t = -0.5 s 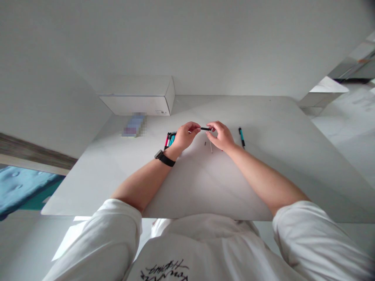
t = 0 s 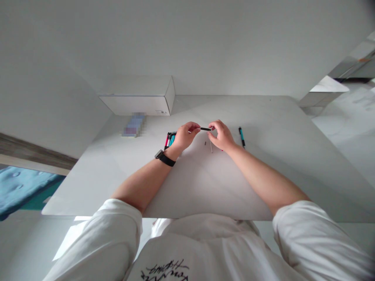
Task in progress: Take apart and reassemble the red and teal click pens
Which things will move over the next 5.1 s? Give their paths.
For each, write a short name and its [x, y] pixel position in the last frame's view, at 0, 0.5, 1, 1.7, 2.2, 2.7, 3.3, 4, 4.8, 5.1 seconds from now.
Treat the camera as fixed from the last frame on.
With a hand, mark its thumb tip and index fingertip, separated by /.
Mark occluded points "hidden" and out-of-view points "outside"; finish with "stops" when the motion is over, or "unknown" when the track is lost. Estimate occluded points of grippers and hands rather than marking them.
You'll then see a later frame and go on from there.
black pen grip section: [205, 129] [204, 129] [205, 129] [199, 131] [198, 131] [199, 133] [200, 134] [198, 129] stops
thin white ink refill: [212, 146] [212, 146] [212, 146] [212, 146] [212, 146] [212, 146] [212, 146] [211, 144] [208, 128] [208, 128]
right hand: [209, 133]/[208, 129] [209, 132]/[208, 130] [209, 132]/[207, 130] [207, 136]/[205, 134] [209, 135]/[206, 136] [208, 132]/[206, 133] [207, 133]/[205, 132] [213, 134]/[209, 135] [215, 127]/[213, 128] [216, 127]/[214, 129]

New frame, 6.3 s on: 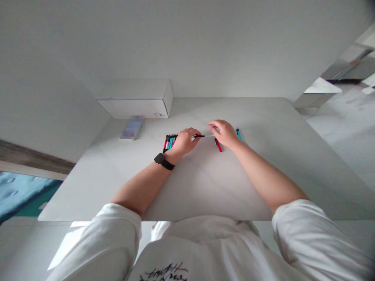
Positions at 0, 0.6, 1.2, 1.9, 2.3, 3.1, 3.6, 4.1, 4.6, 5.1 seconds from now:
red click pen barrel: [218, 145] [218, 145] [219, 136] [202, 139] [203, 131] [202, 128] [204, 131] [205, 131] [205, 131] [211, 125]
black pen grip section: [199, 136] [204, 153] stops
thin white ink refill: [209, 136] [214, 156] stops
tiny white click mechanism piece: hidden hidden [215, 143] [215, 143] [215, 143] [213, 133] [211, 126] [211, 126] hidden hidden
left hand: [200, 138]/[202, 136] [205, 154]/[208, 152] [203, 143]/[205, 141] [202, 142]/[204, 140] [202, 137]/[203, 135] [200, 135]/[200, 134] [200, 137]/[201, 137] [200, 137]/[202, 136] [201, 137]/[202, 135] [204, 137]/[202, 129]
right hand: [210, 129]/[208, 126] [216, 139]/[217, 137] [221, 140]/[219, 138] [205, 140]/[202, 131] [213, 121]/[208, 125] [213, 135]/[212, 134] [211, 127]/[213, 125] [211, 125]/[212, 125] [209, 128]/[208, 125] [212, 125]/[213, 124]

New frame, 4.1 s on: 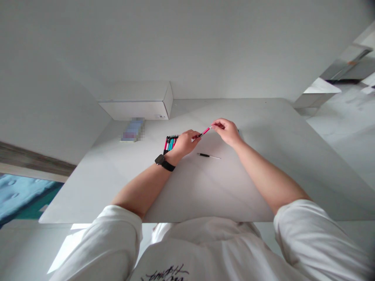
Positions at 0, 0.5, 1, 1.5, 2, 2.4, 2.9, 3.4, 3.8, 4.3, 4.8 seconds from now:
red click pen barrel: [204, 133] [205, 133] [210, 127] [218, 123] [216, 128] [214, 132] [213, 133] [210, 135] stops
black pen grip section: [204, 155] [204, 155] [204, 155] [204, 154] [192, 132] [193, 132] [194, 134] [198, 136] stops
thin white ink refill: [215, 158] [215, 158] [215, 158] [215, 159] [202, 130] [202, 132] [203, 133] hidden hidden hidden hidden
left hand: [200, 138]/[202, 137] [201, 138]/[202, 136] [204, 138]/[202, 130] [205, 155]/[206, 155] [192, 133]/[193, 132] [192, 135]/[194, 133] [194, 135]/[195, 134] [199, 137]/[199, 137] stops
right hand: [211, 126]/[212, 126] [209, 129]/[208, 126] [212, 126]/[213, 125] [218, 120]/[219, 119] [214, 131]/[213, 129] [212, 133]/[210, 133] [211, 134]/[209, 134] [209, 136]/[206, 137] stops

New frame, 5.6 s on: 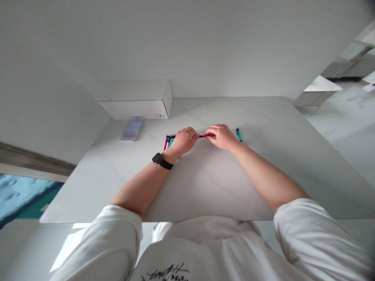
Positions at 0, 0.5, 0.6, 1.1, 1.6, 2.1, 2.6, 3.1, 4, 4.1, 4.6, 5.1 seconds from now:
red click pen barrel: [209, 135] [209, 136] [209, 135] [209, 135] [209, 132] [209, 123] [215, 127] [215, 128] [236, 114] [241, 112] [252, 132] [246, 136]
black pen grip section: [200, 137] [199, 137] [199, 137] [199, 137] [196, 134] [197, 129] [213, 138] [213, 139] [235, 125] [239, 124] [255, 140] [249, 142]
left hand: [199, 136]/[198, 137] [199, 138]/[199, 137] [200, 139]/[199, 135] [199, 137]/[200, 135] [197, 135]/[198, 134] [197, 130]/[197, 130] [192, 124]/[197, 128] [194, 126]/[198, 131] [197, 128]/[200, 132] [197, 128]/[200, 133] [198, 130]/[201, 134] [199, 130]/[202, 134]
right hand: [208, 137]/[206, 137] [208, 137]/[206, 137] [208, 137]/[206, 138] [208, 137]/[205, 137] [209, 135]/[206, 129] [212, 120]/[213, 121] [214, 120]/[217, 116] [214, 121]/[216, 117] [234, 105]/[236, 101] [237, 104]/[240, 100] [245, 128]/[244, 124] [237, 135]/[239, 134]

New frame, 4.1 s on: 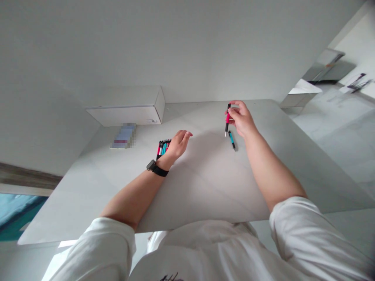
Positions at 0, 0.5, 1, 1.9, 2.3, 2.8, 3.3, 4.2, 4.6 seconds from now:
red click pen barrel: [228, 117] [242, 134] [236, 139] [230, 137] stops
black pen grip section: [227, 128] [246, 142] [240, 144] [232, 144] stops
teal click pen barrel: hidden hidden hidden [172, 149] [173, 149] [183, 150] [191, 152] [198, 143] [198, 142]
black pen grip with white refill: hidden hidden hidden [171, 158] [173, 158] [175, 157] [180, 152] [191, 143] [191, 142]
left hand: [189, 132]/[193, 137] [191, 134]/[194, 138] [192, 134]/[195, 137] [172, 140]/[176, 136] [173, 146]/[177, 132] [179, 148]/[177, 139] [181, 154]/[181, 154] [194, 145]/[194, 143] [194, 143]/[193, 143]
right hand: [227, 108]/[229, 104] [236, 130]/[235, 127] [229, 137]/[231, 137] [228, 133]/[229, 129] [217, 132]/[217, 130] [212, 135]/[211, 134] [204, 141]/[201, 140] [200, 144]/[199, 146] [199, 143]/[199, 144]

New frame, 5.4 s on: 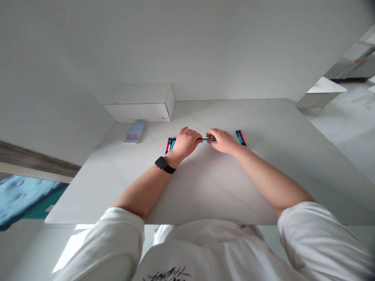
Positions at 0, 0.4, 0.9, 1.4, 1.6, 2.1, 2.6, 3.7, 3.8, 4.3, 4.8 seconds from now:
teal click pen barrel: [207, 140] [207, 139] [206, 139] [207, 138] [207, 139] [209, 138] [219, 137] [222, 142] [222, 142] [225, 146] [219, 148]
right hand: [208, 141]/[207, 138] [208, 139]/[207, 138] [209, 139]/[208, 139] [209, 140]/[207, 137] [209, 139]/[208, 139] [211, 139]/[208, 137] [226, 138]/[219, 137] [226, 141]/[219, 141] [226, 140]/[219, 139] [226, 143]/[221, 142] [218, 145]/[215, 142]

